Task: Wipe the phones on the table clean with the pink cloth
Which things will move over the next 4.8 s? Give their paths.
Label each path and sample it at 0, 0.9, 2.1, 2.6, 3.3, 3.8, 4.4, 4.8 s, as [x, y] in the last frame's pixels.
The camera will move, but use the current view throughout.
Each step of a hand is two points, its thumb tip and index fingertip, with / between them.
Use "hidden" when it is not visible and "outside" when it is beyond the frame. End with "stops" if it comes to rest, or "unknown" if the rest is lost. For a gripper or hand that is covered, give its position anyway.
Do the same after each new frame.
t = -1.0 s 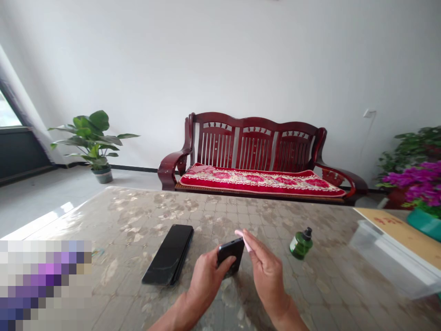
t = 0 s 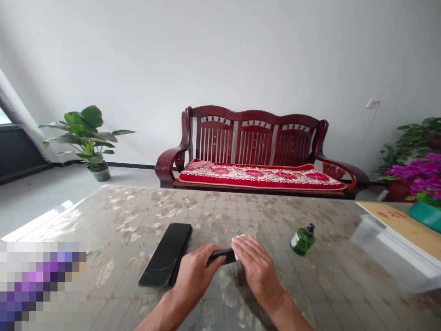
dark blue smartphone: [223, 257] [228, 257] [224, 255] [225, 258] [233, 263] [231, 263] [235, 267] [236, 266]
small pink cloth: [238, 245] [255, 245] [239, 243] [244, 234] [246, 237] [240, 239] [238, 253] [236, 242]
left hand: [221, 258]/[222, 258] [216, 261]/[217, 264] [216, 258]/[216, 259] [217, 263]/[220, 260] [234, 294]/[240, 277] [233, 305]/[240, 278] [238, 299]/[239, 284] [230, 301]/[237, 280]
right hand: [246, 254]/[233, 244] [255, 245]/[250, 239] [245, 255]/[234, 241] [247, 251]/[236, 236] [250, 239]/[243, 234] [246, 245]/[234, 236] [242, 264]/[229, 254] [239, 248]/[230, 239]

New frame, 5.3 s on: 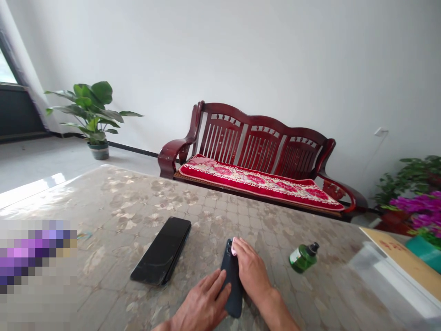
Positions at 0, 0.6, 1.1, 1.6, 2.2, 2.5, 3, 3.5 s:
small pink cloth: [235, 246] [235, 245] [230, 245] [226, 248] [233, 251] [237, 264] [234, 258] [229, 260]
left hand: [221, 307]/[230, 288] [227, 308]/[231, 285] [230, 311]/[231, 287] [231, 309]/[232, 286] [230, 311]/[230, 292] [230, 309]/[230, 291] stops
right hand: [241, 255]/[230, 242] [240, 254]/[231, 240] [236, 256]/[226, 241] [231, 256]/[220, 245] [236, 260]/[228, 247] [239, 278]/[231, 259] [237, 269]/[228, 254] [235, 267]/[223, 255]

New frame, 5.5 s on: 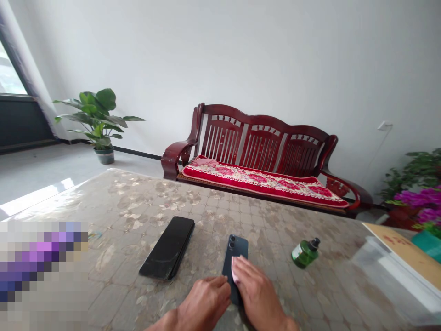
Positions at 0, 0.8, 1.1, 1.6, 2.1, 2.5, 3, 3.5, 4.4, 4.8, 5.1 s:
dark blue smartphone: [234, 266] [238, 253] [234, 244] [227, 247] [229, 251] stops
small pink cloth: [235, 268] [248, 265] [246, 248] [239, 244] [233, 252] [226, 257] [222, 253] [226, 243] [229, 232] [228, 230] [226, 245]
left hand: [226, 298]/[226, 305] [226, 256]/[243, 244] [225, 251]/[233, 235] [224, 279]/[222, 249] [216, 281]/[228, 271] [218, 283]/[228, 270] [217, 284]/[228, 270] [216, 286]/[227, 270] [214, 290]/[227, 271] [215, 291]/[226, 270] [218, 288]/[227, 270]
right hand: [238, 276]/[230, 261] [255, 273]/[242, 261] [252, 252]/[238, 245] [243, 253]/[233, 239] [236, 260]/[227, 245] [230, 263]/[221, 250] [228, 259]/[219, 246] [229, 251]/[220, 240] [232, 242]/[225, 232] [232, 239]/[225, 229] [231, 251]/[222, 239]

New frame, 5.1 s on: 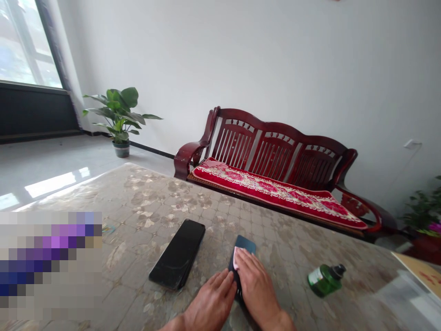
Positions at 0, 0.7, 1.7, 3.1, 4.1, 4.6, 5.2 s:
small pink cloth: [237, 257] [243, 260] [240, 260] [244, 247] [242, 250] [243, 249] [244, 244]
right hand: [242, 265]/[233, 250] [249, 254]/[240, 247] [238, 271]/[238, 246] [244, 247]/[242, 232] [243, 255]/[238, 249] [245, 249]/[241, 245] [245, 246]/[240, 243]

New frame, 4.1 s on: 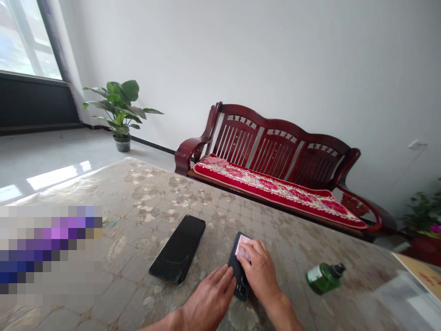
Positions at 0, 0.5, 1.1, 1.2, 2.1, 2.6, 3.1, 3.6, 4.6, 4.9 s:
small pink cloth: [243, 246] [243, 246] [244, 240] [242, 241] [240, 249] [240, 250] [248, 235] [241, 256] [246, 246] [247, 261]
right hand: [243, 252]/[238, 246] [245, 246]/[241, 242] [246, 243]/[240, 239] [245, 243]/[240, 243] [243, 250]/[238, 245] [242, 247]/[239, 249] [249, 233]/[246, 235] [249, 260]/[238, 255] [251, 253]/[239, 245] [257, 264]/[245, 259]

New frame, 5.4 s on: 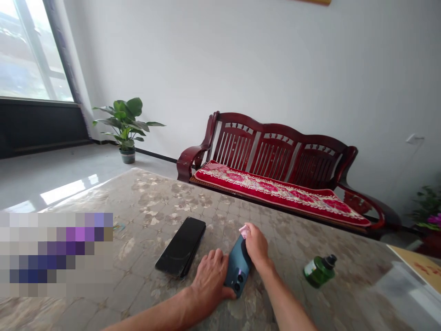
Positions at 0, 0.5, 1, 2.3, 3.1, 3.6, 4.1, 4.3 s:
dark blue smartphone: [238, 264] [240, 266] [241, 263] [242, 262] [241, 265] [242, 265] [235, 266] [223, 271]
small pink cloth: [245, 231] [252, 233] [260, 234] [235, 263] [262, 249] [264, 250] [247, 253] [231, 262]
left hand: [233, 298]/[228, 264] [232, 307]/[231, 261] [229, 276]/[232, 273] [229, 270]/[231, 272] [229, 272]/[232, 270] [228, 273]/[231, 271] [233, 271]/[229, 277] [234, 269]/[231, 272]
right hand: [249, 231]/[243, 225] [257, 233]/[252, 224] [263, 233]/[263, 226] [244, 267]/[235, 255] [267, 255]/[259, 245] [266, 252]/[261, 245] [252, 260]/[245, 247] [240, 269]/[231, 253]

